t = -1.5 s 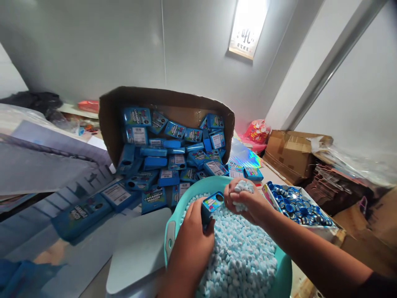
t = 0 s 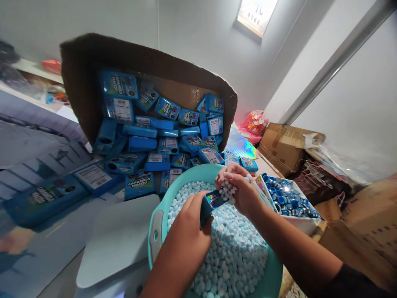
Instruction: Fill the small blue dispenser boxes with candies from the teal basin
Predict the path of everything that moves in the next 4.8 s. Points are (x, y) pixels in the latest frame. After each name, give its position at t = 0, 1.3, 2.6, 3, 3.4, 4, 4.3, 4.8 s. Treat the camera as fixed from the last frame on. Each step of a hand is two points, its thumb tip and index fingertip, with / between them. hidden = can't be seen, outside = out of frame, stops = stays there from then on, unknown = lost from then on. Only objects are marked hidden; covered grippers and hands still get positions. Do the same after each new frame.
small blue dispenser box: (213, 204) (214, 202) (200, 195) (201, 198) (200, 199) (197, 196) stops
left hand: (207, 216)/(211, 193) (213, 212)/(214, 191) (208, 204)/(197, 184) (203, 205)/(198, 185) (202, 204)/(197, 185) (203, 202)/(194, 185) stops
right hand: (226, 175)/(229, 178) (244, 171)/(232, 187) (220, 176)/(214, 174) (215, 179)/(212, 181) (214, 180)/(211, 182) (215, 186)/(211, 189) (222, 183)/(212, 182) (220, 175)/(219, 176)

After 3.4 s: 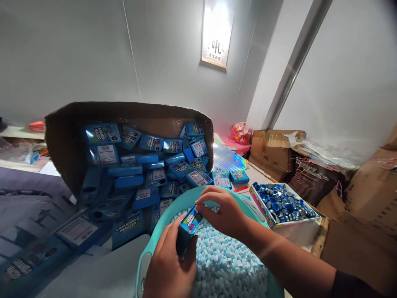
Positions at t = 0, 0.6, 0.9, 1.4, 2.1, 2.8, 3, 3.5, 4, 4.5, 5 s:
small blue dispenser box: (189, 228) (186, 227) (187, 227) (187, 224) (190, 225) (95, 257) outside (100, 289) stops
left hand: (192, 234)/(185, 214) (193, 232)/(182, 214) (194, 233)/(183, 213) (193, 232)/(183, 214) (194, 234)/(187, 215) (119, 267)/(91, 247) outside/(76, 276) outside outside outside outside
right hand: (198, 206)/(195, 209) (196, 213)/(195, 217) (201, 209)/(193, 209) (201, 200)/(201, 201) (200, 209)/(194, 225) (176, 240)/(181, 237) (167, 255)/(173, 247) (176, 247)/(178, 246) (181, 242)/(179, 242) (182, 240)/(179, 241) (185, 239)/(188, 239)

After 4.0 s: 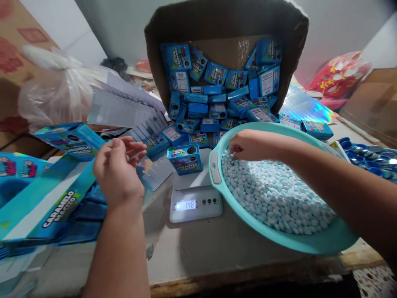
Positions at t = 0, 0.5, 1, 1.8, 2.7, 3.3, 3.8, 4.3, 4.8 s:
left hand: (121, 139)/(132, 140) (132, 139)/(143, 141) (135, 140)/(145, 142) (133, 140)/(133, 142) (134, 138)/(134, 139) (150, 140)/(155, 143) (185, 156)/(188, 150) (184, 154)/(185, 145) (165, 148)/(163, 138)
right hand: (237, 156)/(235, 157) (238, 156)/(235, 156) (242, 156)/(245, 155) (243, 158)/(243, 162) (236, 145)/(237, 150) (215, 134)/(213, 139) (233, 165)/(229, 155) (237, 168)/(235, 163) (237, 168)/(234, 165)

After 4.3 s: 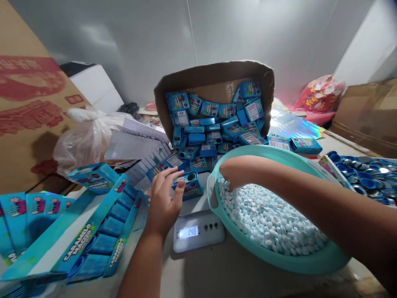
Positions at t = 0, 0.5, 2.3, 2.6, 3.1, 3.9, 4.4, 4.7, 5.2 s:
left hand: (184, 182)/(185, 173) (169, 178)/(167, 169) (169, 179)/(167, 171) (184, 185)/(180, 174) (186, 185)/(188, 181) (158, 179)/(165, 176) (154, 178)/(158, 175) (153, 179)/(156, 175) (160, 179)/(160, 173)
right hand: (233, 190)/(231, 185) (233, 190)/(231, 187) (235, 180)/(229, 179) (228, 177)/(223, 176) (194, 175)/(193, 179) (222, 174)/(221, 169) (232, 195)/(230, 191) (237, 188)/(234, 188) (192, 170)/(189, 170)

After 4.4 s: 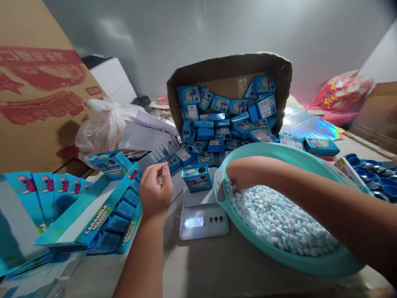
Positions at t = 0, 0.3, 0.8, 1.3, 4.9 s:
left hand: (165, 167)/(168, 165) (163, 168)/(166, 165) (170, 169)/(170, 163) (171, 168)/(169, 161) (197, 152)/(193, 142)
right hand: (239, 190)/(236, 186) (245, 183)/(241, 183) (200, 162)/(197, 163) (206, 158)/(201, 163) (235, 201)/(232, 201)

